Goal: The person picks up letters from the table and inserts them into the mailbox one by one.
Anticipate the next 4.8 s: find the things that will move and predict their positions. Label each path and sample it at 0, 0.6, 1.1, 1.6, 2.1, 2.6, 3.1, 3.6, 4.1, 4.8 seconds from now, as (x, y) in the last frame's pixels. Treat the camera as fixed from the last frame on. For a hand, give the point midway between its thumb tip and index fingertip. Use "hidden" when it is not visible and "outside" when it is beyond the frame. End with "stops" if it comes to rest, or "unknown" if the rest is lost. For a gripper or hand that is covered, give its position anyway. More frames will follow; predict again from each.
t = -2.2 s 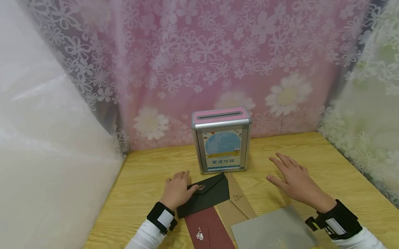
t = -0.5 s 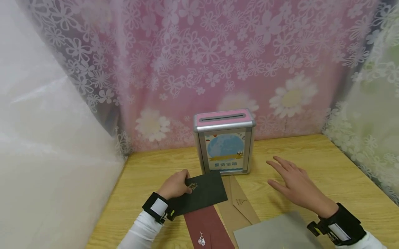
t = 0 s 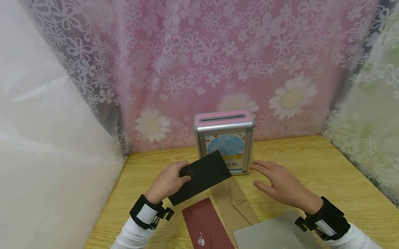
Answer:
black envelope: (198, 177) (217, 157) (225, 140) (223, 113) (222, 92) (221, 86) (223, 98) (223, 110) (220, 115) hidden
left hand: (194, 174) (208, 160) (212, 143) (213, 120) (213, 101) (212, 96) (214, 106) (207, 99) (209, 113) (209, 117)
right hand: (254, 175) (236, 166) (239, 155) (243, 123) (242, 98) (240, 93) (241, 73) (233, 92) (232, 111) (231, 115)

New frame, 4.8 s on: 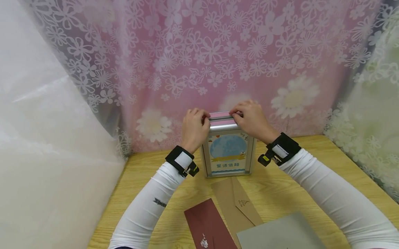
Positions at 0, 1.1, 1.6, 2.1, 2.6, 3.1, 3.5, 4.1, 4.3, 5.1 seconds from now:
dark red envelope: (211, 230) (211, 230) (211, 230) (211, 231) (210, 228) (204, 219) (200, 208) (221, 195) (225, 192) (234, 157)
left hand: (211, 117) (199, 144) (207, 185) (210, 212) (206, 210) (200, 194) (199, 178) (226, 162) (230, 161) (222, 147)
right hand: (234, 115) (253, 121) (268, 131) (270, 146) (270, 154) (269, 164) (264, 167) (233, 171) (236, 173) (253, 147)

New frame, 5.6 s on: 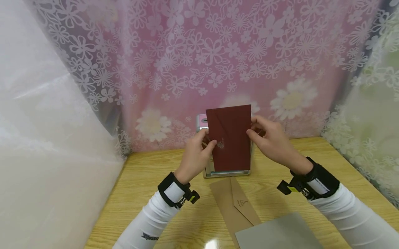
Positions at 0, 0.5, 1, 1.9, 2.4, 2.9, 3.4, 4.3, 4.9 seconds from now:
dark red envelope: (230, 139) (227, 118) (226, 103) (226, 91) (227, 103) (224, 109) (223, 113) (224, 118) hidden
left hand: (218, 139) (215, 118) (214, 103) (214, 91) (215, 103) (209, 98) (211, 109) (213, 118) (212, 118)
right hand: (249, 129) (247, 109) (246, 94) (247, 81) (246, 76) (241, 90) (238, 107) (239, 116) (238, 116)

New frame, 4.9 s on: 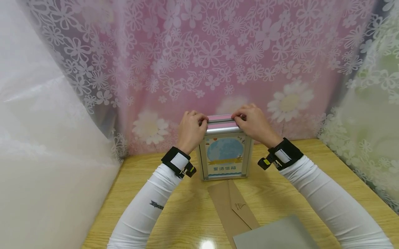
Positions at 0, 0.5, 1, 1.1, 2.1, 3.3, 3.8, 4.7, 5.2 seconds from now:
brown kraft envelope: (233, 214) (233, 214) (233, 214) (233, 214) (233, 215) (222, 201) (215, 191) (221, 168) (231, 153)
left hand: (209, 120) (202, 123) (199, 156) (203, 167) (220, 195) (208, 179) (204, 172) (214, 157) (220, 147)
right hand: (236, 118) (244, 116) (262, 127) (264, 134) (267, 158) (267, 160) (267, 160) (243, 162) (244, 150)

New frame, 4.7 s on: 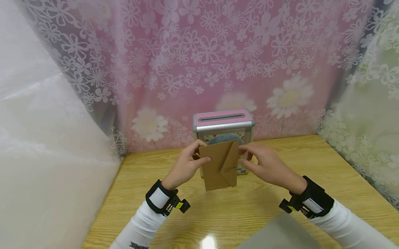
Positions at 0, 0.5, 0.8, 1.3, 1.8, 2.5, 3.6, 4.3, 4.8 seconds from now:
brown kraft envelope: (220, 165) (229, 150) (233, 134) (228, 111) (227, 93) (224, 86) (220, 104) (219, 110) (219, 116)
left hand: (213, 154) (219, 143) (220, 140) (215, 122) (212, 106) (210, 100) (204, 87) (206, 103) (208, 117)
right hand: (242, 158) (243, 146) (247, 131) (242, 105) (240, 88) (237, 82) (232, 101) (233, 99) (235, 113)

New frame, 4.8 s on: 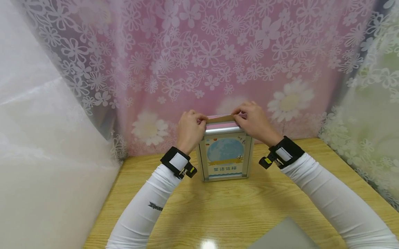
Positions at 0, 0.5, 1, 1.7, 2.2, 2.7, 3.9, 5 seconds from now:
gray envelope: (285, 239) (285, 239) (285, 239) (285, 239) (285, 239) (285, 239) (280, 241) (252, 200)
left hand: (209, 121) (209, 122) (209, 122) (225, 137) (255, 206) (260, 237) (256, 236) (243, 191)
right hand: (236, 116) (236, 119) (236, 118) (239, 116) (247, 120) (252, 127) (255, 129) (272, 151)

